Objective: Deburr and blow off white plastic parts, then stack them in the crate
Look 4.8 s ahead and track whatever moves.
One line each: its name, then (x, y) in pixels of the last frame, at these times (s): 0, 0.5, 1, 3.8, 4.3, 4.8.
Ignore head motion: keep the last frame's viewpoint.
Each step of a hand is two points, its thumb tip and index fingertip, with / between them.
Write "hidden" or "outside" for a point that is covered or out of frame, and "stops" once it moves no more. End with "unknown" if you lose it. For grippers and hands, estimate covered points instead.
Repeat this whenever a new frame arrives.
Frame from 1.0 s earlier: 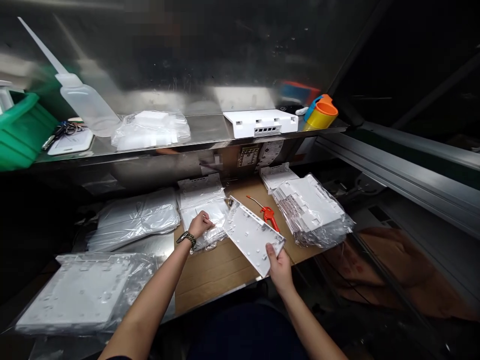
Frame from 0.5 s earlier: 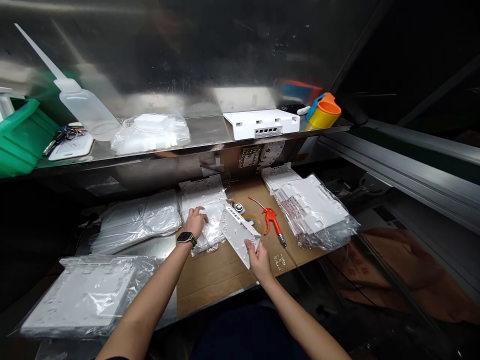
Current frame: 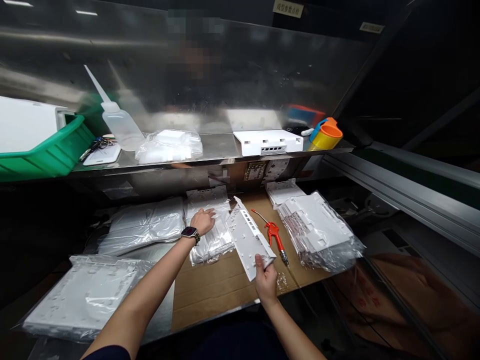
white plastic router cover: (250, 239) (239, 252) (271, 244) hidden hidden (99, 310)
white plastic router cover: hidden hidden hidden outside outside (317, 249)
clear plastic bag: (211, 232) (208, 239) (235, 237) hidden hidden (128, 314)
left hand: (217, 219)/(217, 214) (217, 217)/(226, 210) (225, 251)/(235, 225) unknown
right hand: (256, 256)/(252, 254) (248, 274)/(246, 266) (285, 246)/(284, 236) outside outside (355, 240)/(348, 228)

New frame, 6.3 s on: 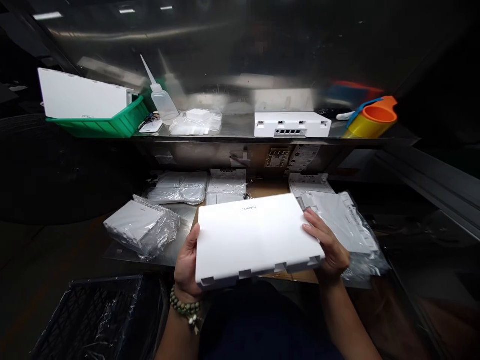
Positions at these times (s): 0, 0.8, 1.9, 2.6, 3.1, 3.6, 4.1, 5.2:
white plastic router cover: (257, 238) (242, 244) (228, 245) (187, 242) (191, 223) (202, 215) (210, 215) hidden
small white wiping pad: hidden hidden hidden (255, 216) (247, 200) (192, 254) (233, 228) (253, 185)
left hand: (196, 223)/(229, 224) (171, 236)/(200, 234) (153, 239)/(178, 237) (157, 258)/(162, 233) (167, 235)/(175, 213) (187, 221)/(188, 196) (182, 228)/(188, 199) unknown
right hand: (308, 241)/(306, 228) (309, 244)/(302, 231) (279, 244)/(269, 239) (256, 217)/(256, 214) (248, 199)/(248, 201) (198, 254)/(193, 250) (237, 230)/(234, 228) (257, 187)/(253, 184)

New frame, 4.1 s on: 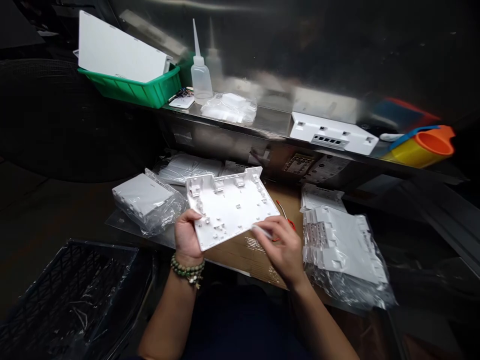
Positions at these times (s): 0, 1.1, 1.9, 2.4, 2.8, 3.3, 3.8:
white plastic router cover: (230, 208) hidden (233, 241) (230, 242) (224, 245) (218, 241) (167, 270)
red air blow gun: (290, 224) (290, 224) (290, 224) (290, 224) (290, 224) (290, 224) (302, 239)
small white wiping pad: (255, 228) (291, 188) (250, 216) (240, 222) (265, 221) (263, 228) (263, 228)
right hand: (258, 231)/(255, 227) (292, 191)/(288, 187) (249, 221)/(247, 216) (248, 223)/(246, 218) (264, 220)/(264, 219) (274, 225)/(273, 223) (293, 234)/(285, 233)

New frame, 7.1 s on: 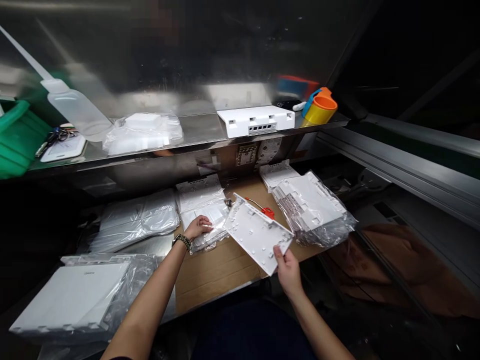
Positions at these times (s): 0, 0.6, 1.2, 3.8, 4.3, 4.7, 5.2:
white plastic router cover: (258, 233) (236, 235) (237, 235) (327, 201) stops
white plastic router cover: hidden hidden hidden outside (460, 166) (286, 240) (267, 262)
clear plastic bag: (205, 222) (203, 224) (204, 226) (342, 217) stops
left hand: (212, 222)/(212, 221) (203, 210)/(203, 206) (211, 205)/(218, 196) unknown
right hand: (275, 247)/(269, 244) (244, 247)/(243, 246) (246, 257)/(244, 255) unknown

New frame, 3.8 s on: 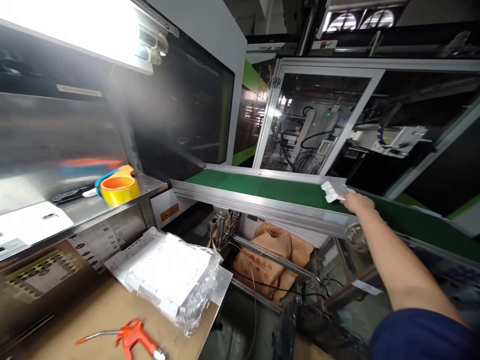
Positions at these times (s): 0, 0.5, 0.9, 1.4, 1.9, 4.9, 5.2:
white plastic router cover: (335, 190) (189, 226) hidden hidden hidden hidden hidden
right hand: (344, 181)/(346, 184) (235, 219)/(230, 209) outside outside outside unknown

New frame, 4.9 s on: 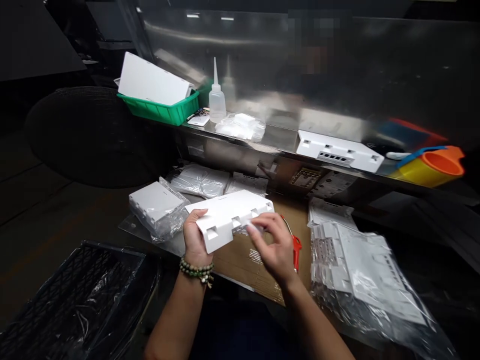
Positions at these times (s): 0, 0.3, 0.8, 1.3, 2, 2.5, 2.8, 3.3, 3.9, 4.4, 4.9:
white plastic router cover: (229, 215) (238, 215) (237, 218) (243, 224) (250, 237) (258, 230) (265, 237) (246, 222) (246, 217) (224, 214) (228, 229)
small white wiping pad: (248, 225) (234, 239) (231, 243) (315, 228) (312, 230) (325, 231) (320, 233) (301, 227) (236, 252) (299, 227) (300, 226)
left hand: (208, 209)/(213, 200) (220, 213)/(226, 199) (221, 216)/(229, 202) (177, 208)/(216, 194) (190, 217)/(220, 205) (239, 236)/(241, 231) (242, 244)/(246, 240) (217, 212)/(233, 203) (226, 205)/(243, 199) (187, 205)/(202, 195) (187, 213)/(208, 208)
right hand: (254, 226)/(252, 222) (238, 241)/(237, 237) (236, 247)/(233, 244) (318, 221)/(310, 220) (311, 230)/(303, 228) (330, 226)/(323, 227) (324, 226)/(312, 230) (304, 231)/(302, 227) (239, 257)/(235, 252) (304, 231)/(302, 227) (303, 227)/(300, 225)

